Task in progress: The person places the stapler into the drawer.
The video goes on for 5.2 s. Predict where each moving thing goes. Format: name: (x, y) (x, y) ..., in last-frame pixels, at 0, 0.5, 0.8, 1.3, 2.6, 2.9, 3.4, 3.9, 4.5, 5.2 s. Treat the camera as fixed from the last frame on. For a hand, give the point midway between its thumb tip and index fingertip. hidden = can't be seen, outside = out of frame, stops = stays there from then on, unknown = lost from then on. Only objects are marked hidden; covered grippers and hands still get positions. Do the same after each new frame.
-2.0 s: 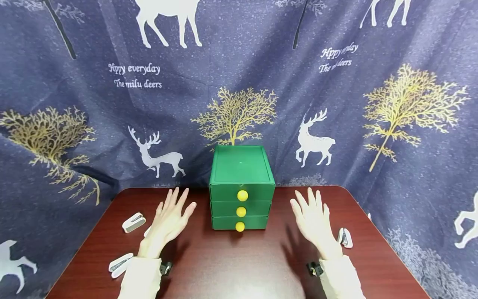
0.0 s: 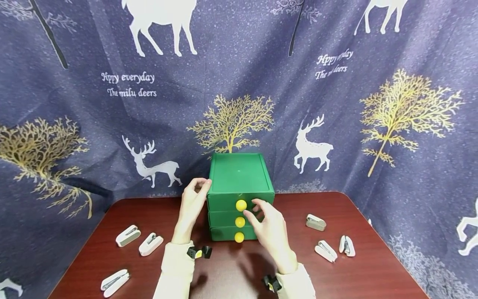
green drawer with yellow knob: (240, 202) (241, 202) (241, 201) (240, 204) (241, 223) (242, 225) (243, 230) stops
right hand: (247, 208) (239, 208) (239, 208) (240, 213) (239, 239) (239, 243) (239, 248) (240, 249) (266, 243) (318, 214)

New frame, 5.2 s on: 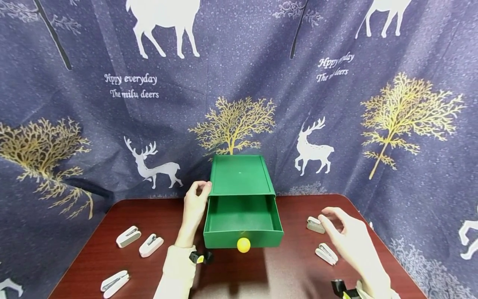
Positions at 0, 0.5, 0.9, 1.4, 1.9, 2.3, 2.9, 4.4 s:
small white stapler: (348, 249) (348, 249) (348, 249) (348, 249) (347, 248) (349, 249) (348, 246) (320, 219)
right hand: (320, 216) (335, 217) (341, 229) (348, 236) (347, 246) (347, 253) (348, 249) (316, 218)

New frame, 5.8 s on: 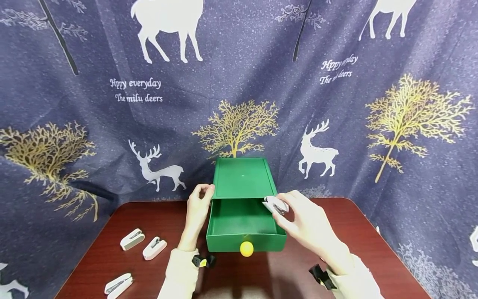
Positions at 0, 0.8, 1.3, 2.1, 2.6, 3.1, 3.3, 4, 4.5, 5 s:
small white stapler: (276, 205) (240, 213) (233, 222) (229, 226) stops
right hand: (274, 208) (238, 215) (232, 224) (229, 230) (226, 225) (237, 210) (245, 208) (302, 211) (320, 228) (327, 243)

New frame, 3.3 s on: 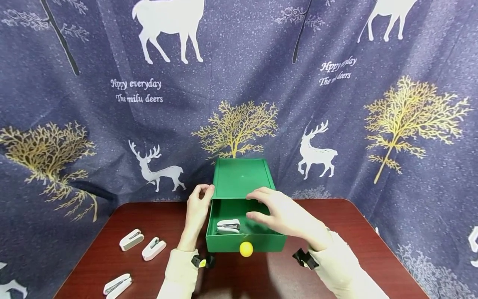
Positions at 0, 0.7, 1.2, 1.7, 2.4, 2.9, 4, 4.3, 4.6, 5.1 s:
small white stapler: hidden (330, 260) (330, 260) (330, 260) (330, 258) (330, 258) (330, 252) (329, 247) (327, 242) (317, 234)
right hand: (245, 208) (301, 211) (320, 228) (326, 243) (327, 255) (327, 261) (329, 254) (327, 249) (324, 244) (314, 234)

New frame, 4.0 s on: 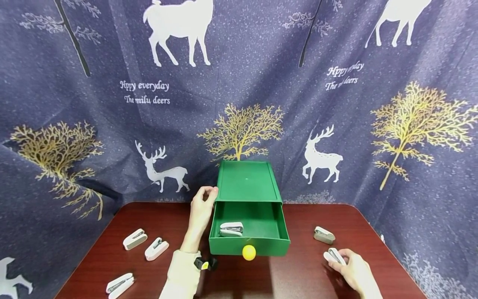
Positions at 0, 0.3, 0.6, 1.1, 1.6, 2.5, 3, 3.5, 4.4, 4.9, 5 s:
small white stapler: (335, 258) (333, 253) (331, 248) (321, 239) (308, 236) (282, 214) (262, 215) (253, 219) (249, 220) stops
right hand: (333, 260) (331, 255) (328, 250) (318, 239) (306, 238) (278, 216) (259, 215) (252, 224) (247, 225) (245, 219) (245, 216)

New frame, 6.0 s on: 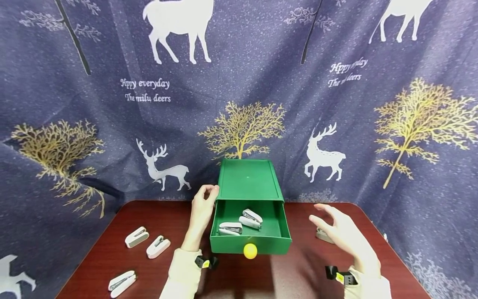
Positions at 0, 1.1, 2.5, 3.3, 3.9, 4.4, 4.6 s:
small grey-beige stapler: (324, 236) (324, 236) (325, 233) (326, 218) (321, 201) (308, 201) (297, 202)
right hand: (312, 211) (332, 224) (324, 237) (324, 222) (317, 201) (302, 203) (291, 206)

